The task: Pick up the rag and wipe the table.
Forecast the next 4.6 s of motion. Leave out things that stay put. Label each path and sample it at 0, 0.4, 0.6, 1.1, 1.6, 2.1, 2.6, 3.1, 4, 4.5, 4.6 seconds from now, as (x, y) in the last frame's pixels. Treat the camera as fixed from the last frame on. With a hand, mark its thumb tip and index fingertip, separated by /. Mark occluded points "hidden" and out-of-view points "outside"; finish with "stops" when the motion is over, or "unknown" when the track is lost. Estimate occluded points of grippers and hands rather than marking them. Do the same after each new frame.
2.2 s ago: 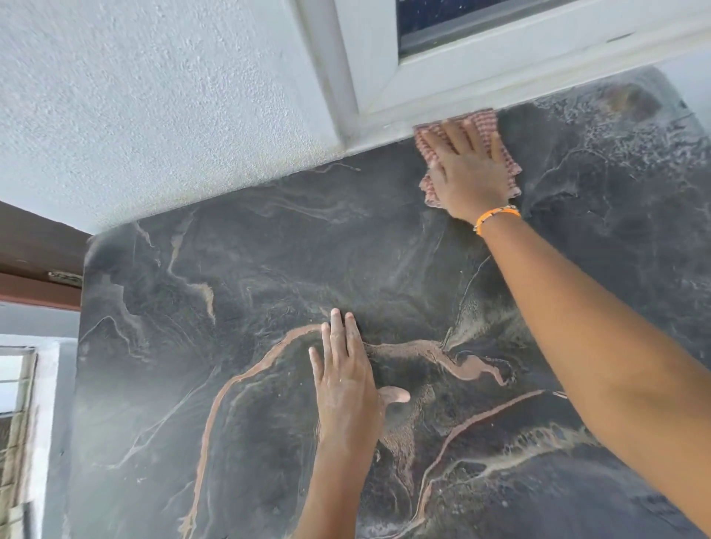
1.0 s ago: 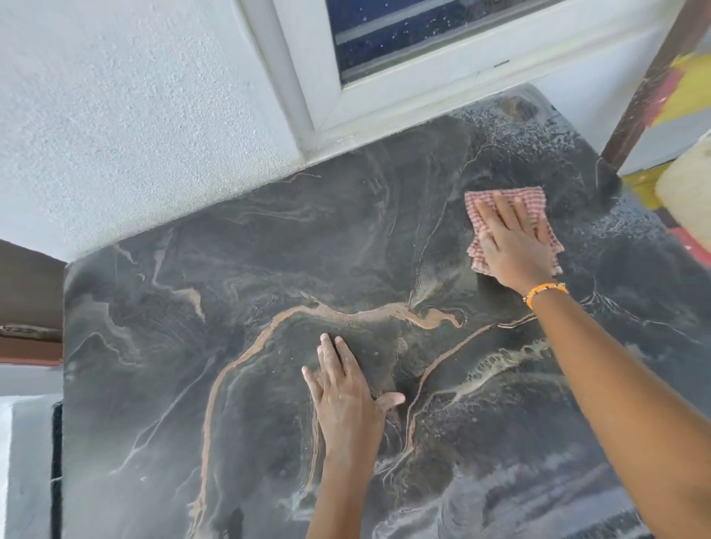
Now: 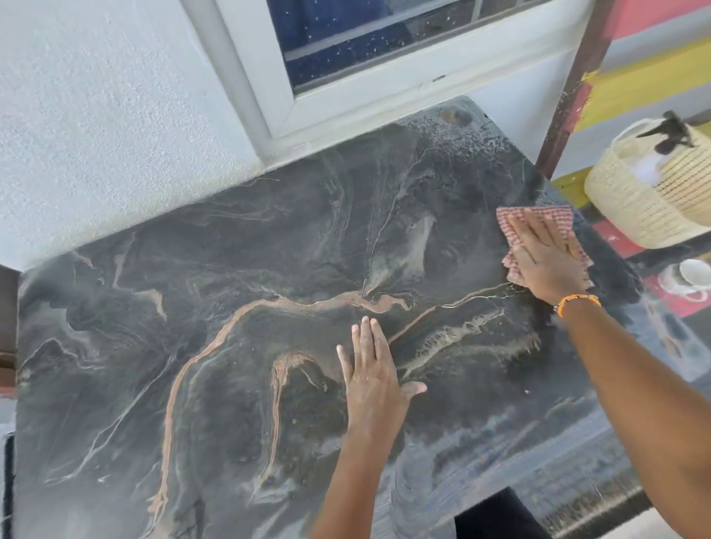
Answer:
red checkered rag: (541, 244) (481, 276) (440, 246) (542, 245) (468, 158) (429, 171) (461, 114) (453, 162) (484, 133) (366, 262) (358, 295)
left hand: (424, 373)/(366, 314) (462, 335)/(398, 288) (483, 311)/(408, 275) (482, 285)/(423, 245) (466, 253)/(398, 218) (454, 254)/(392, 207) (457, 251)/(395, 206) (460, 247)/(394, 210) (468, 295)/(381, 276) (460, 354)/(355, 349) (466, 374)/(356, 365)
right hand: (521, 249)/(515, 217) (452, 291)/(447, 254) (425, 265)/(405, 237) (508, 250)/(516, 216) (448, 170)/(438, 145) (406, 185)/(400, 156) (443, 121)/(436, 102) (430, 175)/(426, 148) (464, 137)/(464, 113) (351, 293)/(332, 262) (350, 330)/(324, 302)

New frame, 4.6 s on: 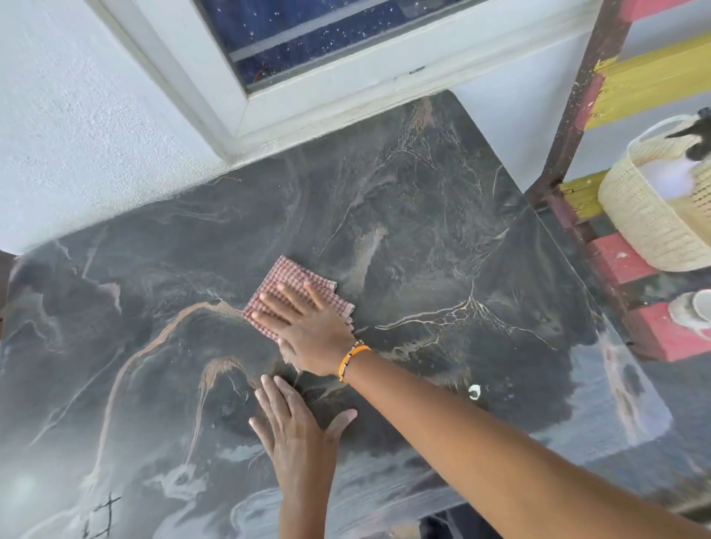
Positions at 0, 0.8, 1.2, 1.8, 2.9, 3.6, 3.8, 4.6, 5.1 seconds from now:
red checkered rag: (297, 304) (461, 326) (269, 403) (292, 449) outside (152, 424) (72, 449) (145, 478) outside
left hand: (355, 410)/(279, 377) (359, 486)/(292, 415) (293, 523)/(213, 489) outside outside outside outside outside outside
right hand: (282, 340)/(261, 309) (428, 336)/(432, 294) (255, 442)/(227, 411) (249, 470)/(265, 420) outside (131, 439)/(146, 396) (48, 472)/(58, 424) (132, 506)/(139, 450) outside

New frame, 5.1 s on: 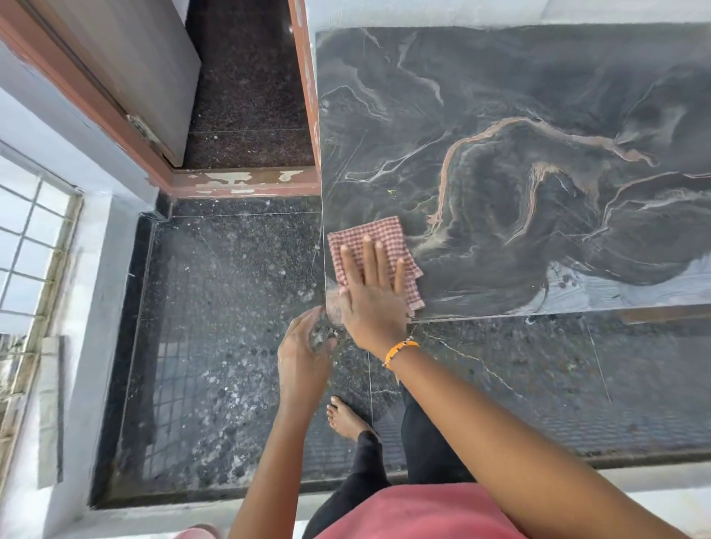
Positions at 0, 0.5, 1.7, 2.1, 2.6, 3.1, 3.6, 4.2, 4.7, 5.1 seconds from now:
red checkered rag: (373, 264) (425, 291) (540, 277) (648, 285) (488, 269) (673, 266) outside (658, 257) outside outside
left hand: (336, 339)/(318, 307) (318, 348)/(322, 304) (443, 327)/(432, 308) (476, 323)/(460, 311) (474, 322)/(445, 314) (575, 320)/(560, 305) (607, 307)/(600, 294) (635, 314)/(631, 298) (701, 296)/(707, 286) (696, 296)/outside
right hand: (344, 289)/(350, 246) (412, 319)/(398, 280) (506, 279)/(504, 245) (616, 270)/(636, 242) (453, 275)/(449, 240) (627, 270)/(629, 237) outside (625, 267)/(616, 235) outside outside

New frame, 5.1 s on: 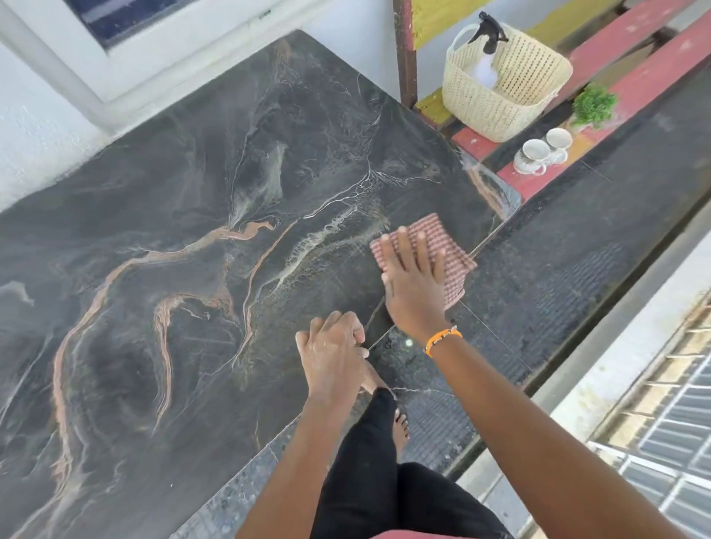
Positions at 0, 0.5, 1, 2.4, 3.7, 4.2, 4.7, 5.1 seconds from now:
red checkered rag: (422, 260) (393, 184) (481, 200) (505, 195) hidden hidden outside outside
left hand: (359, 347)/(358, 339) (410, 296)/(383, 285) (408, 239)/(396, 232) (457, 290)/(457, 291) outside outside outside outside
right hand: (389, 273)/(388, 233) (366, 202)/(351, 177) (455, 217)/(454, 190) (490, 195)/(486, 168) unknown

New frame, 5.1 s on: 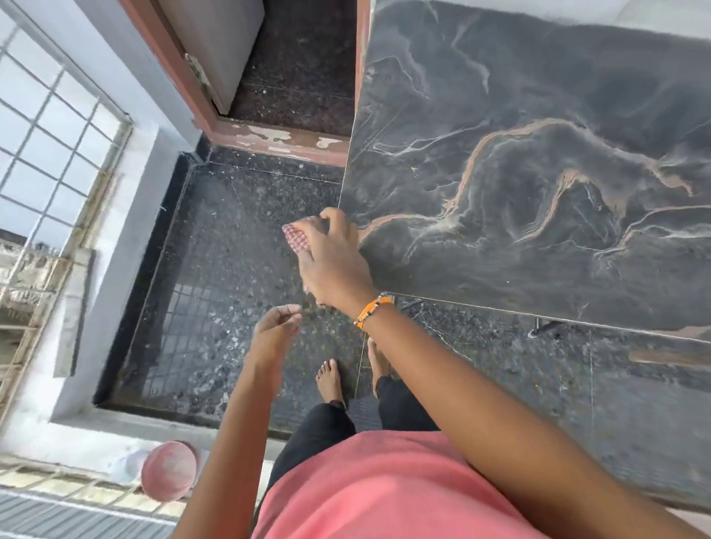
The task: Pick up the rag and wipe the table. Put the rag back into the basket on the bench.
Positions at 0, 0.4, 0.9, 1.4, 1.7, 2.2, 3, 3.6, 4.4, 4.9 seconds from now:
red checkered rag: (308, 242) (376, 252) (534, 273) (688, 306) outside outside outside outside outside outside
left hand: (298, 316)/(303, 310) (334, 306)/(349, 303) (442, 304)/(445, 298) (598, 330)/(594, 318) (659, 340)/(664, 330) outside outside outside outside outside
right hand: (307, 251)/(301, 224) (370, 261)/(366, 220) (527, 278)/(550, 242) (681, 311)/outside outside outside outside outside outside outside

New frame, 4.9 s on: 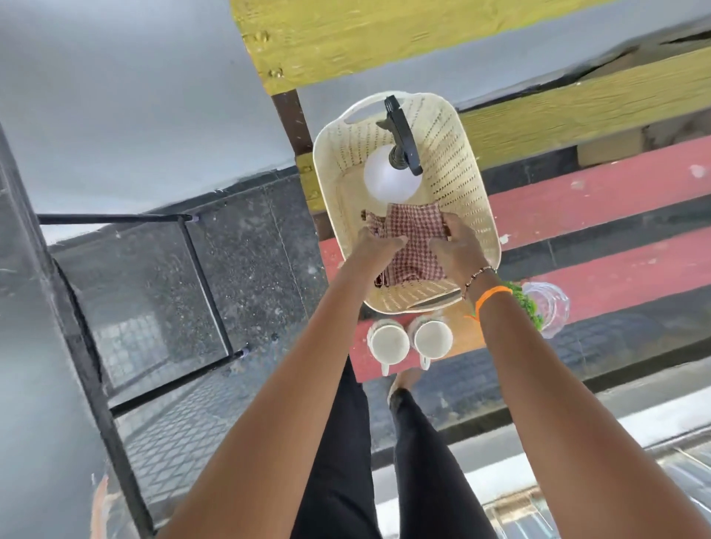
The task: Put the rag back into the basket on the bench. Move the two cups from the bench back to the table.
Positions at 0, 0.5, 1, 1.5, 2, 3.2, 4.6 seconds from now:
white cup: (389, 342) (389, 342) (389, 342) (387, 357) (288, 524) outside outside
white cup: (431, 338) (431, 338) (431, 338) (429, 348) (333, 477) outside outside
left hand: (408, 237)/(370, 229) (398, 260)/(402, 259) (379, 385)/(375, 375) (381, 370)/(392, 382) outside outside outside
right hand: (431, 241)/(428, 220) (444, 253)/(431, 247) (439, 385)/(437, 374) (424, 364)/(424, 377) (343, 494)/outside outside outside

